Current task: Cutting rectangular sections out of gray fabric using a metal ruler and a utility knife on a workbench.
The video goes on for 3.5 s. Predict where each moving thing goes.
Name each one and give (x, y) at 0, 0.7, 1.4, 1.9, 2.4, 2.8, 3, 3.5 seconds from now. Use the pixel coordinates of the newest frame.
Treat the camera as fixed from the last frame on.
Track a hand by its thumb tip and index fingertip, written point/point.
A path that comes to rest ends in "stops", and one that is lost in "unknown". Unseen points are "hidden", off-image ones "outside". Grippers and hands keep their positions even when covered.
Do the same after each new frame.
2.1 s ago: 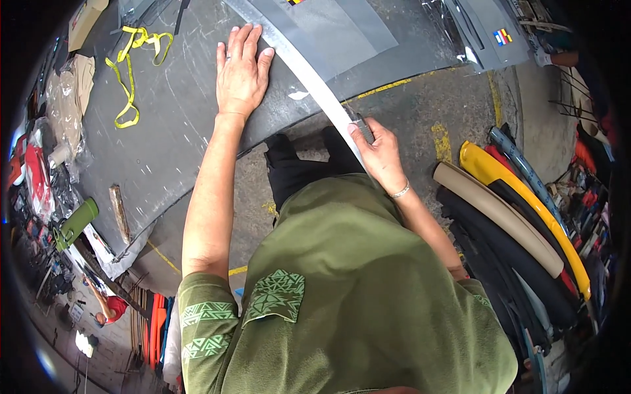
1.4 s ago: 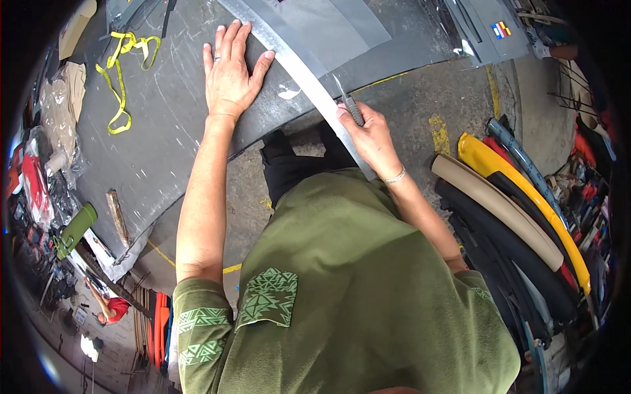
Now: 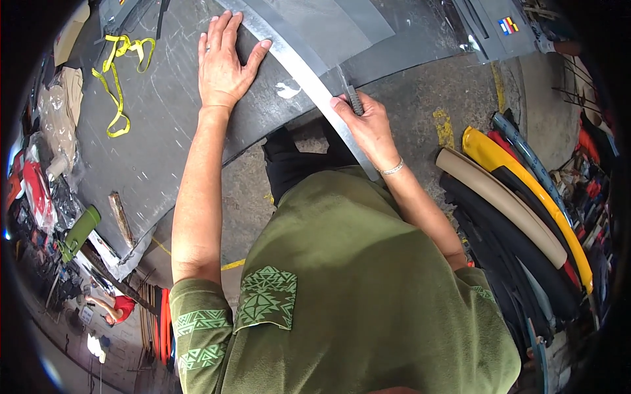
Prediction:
utility knife: (353, 98) (354, 97) (355, 98) (329, 120) (354, 103) stops
left hand: (274, 44)/(243, 14) (274, 44)/(242, 14) (275, 44)/(246, 13) (255, 42)/(241, 15) (269, 47)/(240, 17) (269, 46)/(239, 17) unknown
right hand: (337, 101)/(341, 102) (336, 102)/(340, 103) (336, 103)/(341, 107) (322, 124)/(334, 108) (336, 106)/(344, 106) stops

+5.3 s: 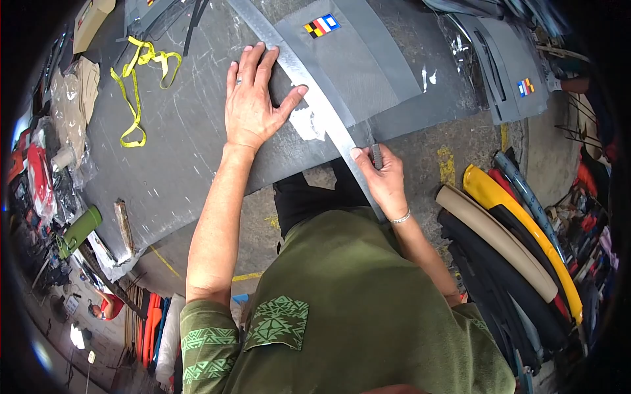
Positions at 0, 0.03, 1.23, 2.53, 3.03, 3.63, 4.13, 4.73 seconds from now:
long metal ruler: (305, 85) (305, 85) (306, 84) (313, 90) (320, 96) (316, 90) (318, 94) (320, 98)
utility knife: (376, 154) (376, 154) (376, 154) (367, 135) (361, 105) (307, 59) stops
left hand: (308, 91)/(278, 50) (308, 90)/(278, 50) (309, 91)/(278, 50) (319, 97)/(277, 38) (320, 98)/(280, 41) (313, 97)/(285, 43) (314, 95)/(285, 43) (307, 94)/(286, 47)
right hand: (357, 154)/(366, 159) (358, 154)/(366, 159) (357, 152)/(366, 159) (355, 141)/(361, 141) (371, 128)/(375, 90) (325, 77)/(312, 44) (321, 78)/(310, 42) (321, 71)/(315, 42)

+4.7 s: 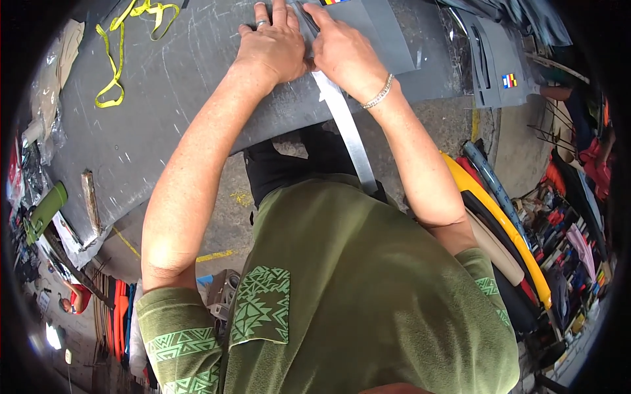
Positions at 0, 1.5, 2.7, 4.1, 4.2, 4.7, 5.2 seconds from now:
utility knife: (309, 24) (374, 91) (329, 53) (325, 61) (323, 59) (327, 55) (404, 22)
left hand: (300, 59)/(285, 12) (315, 61)/(288, 4) (310, 64)/(285, 6) (305, 62)/(283, 7) (300, 61)/(279, 9) (310, 58)/(288, 1) (316, 66)/(283, 5)
right hand: (321, 36)/(319, 9) (373, 110)/(386, 74) outside (305, 6)/outside (306, 10)/outside outside (391, 24)/(392, 9)

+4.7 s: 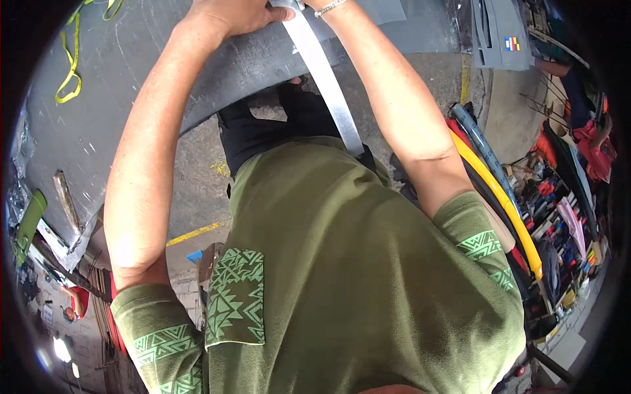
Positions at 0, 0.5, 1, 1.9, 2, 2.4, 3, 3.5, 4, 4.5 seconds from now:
long metal ruler: (295, 23) (284, 12) (275, 9) outside outside outside outside (280, 6) (279, 15) (276, 11)
utility knife: (300, 4) outside (384, 81) (415, 84) (413, 89) (366, 84) (347, 97) (339, 85) (325, 77) (330, 79)
gray fabric panel with flag logo: (379, 10) (379, 10) (379, 10) outside outside outside stops
left hand: (282, 10)/outside (289, 20)/outside (281, 17)/outside (252, 40)/(231, 7) (244, 32)/outside (251, 37)/(232, 2) (278, 25)/outside (276, 16)/outside (276, 16)/outside (278, 17)/outside
right hand: outside outside (378, 116)/(377, 84) (407, 80)/(410, 98) (403, 82)/(403, 94) (355, 81)/(354, 88) (337, 95)/(344, 101) (330, 85)/(337, 81) (319, 77)/(328, 69) (324, 82)/(331, 76)

